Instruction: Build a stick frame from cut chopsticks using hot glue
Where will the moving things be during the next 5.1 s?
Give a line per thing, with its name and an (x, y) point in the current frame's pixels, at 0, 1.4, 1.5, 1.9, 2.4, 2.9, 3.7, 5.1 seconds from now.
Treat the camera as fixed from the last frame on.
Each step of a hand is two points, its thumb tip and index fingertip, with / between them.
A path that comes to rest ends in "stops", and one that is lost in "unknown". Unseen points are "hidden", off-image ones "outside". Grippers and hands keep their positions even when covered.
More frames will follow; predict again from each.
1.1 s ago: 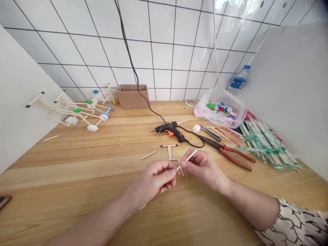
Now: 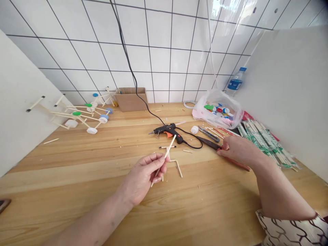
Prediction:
wooden chopstick: (164, 161) (156, 151) (156, 150) (156, 150) (150, 151) (151, 151) (148, 148) (149, 151)
red-handled pliers: (222, 150) hidden hidden (202, 152) (183, 164) (181, 157) (182, 164) (185, 158)
left hand: (170, 160)/(168, 162) (161, 152)/(161, 153) (160, 151)/(160, 152) (163, 149)/(162, 151) (154, 147)/(156, 152) (155, 147)/(156, 153) (150, 145)/(152, 152) (154, 148)/(153, 154)

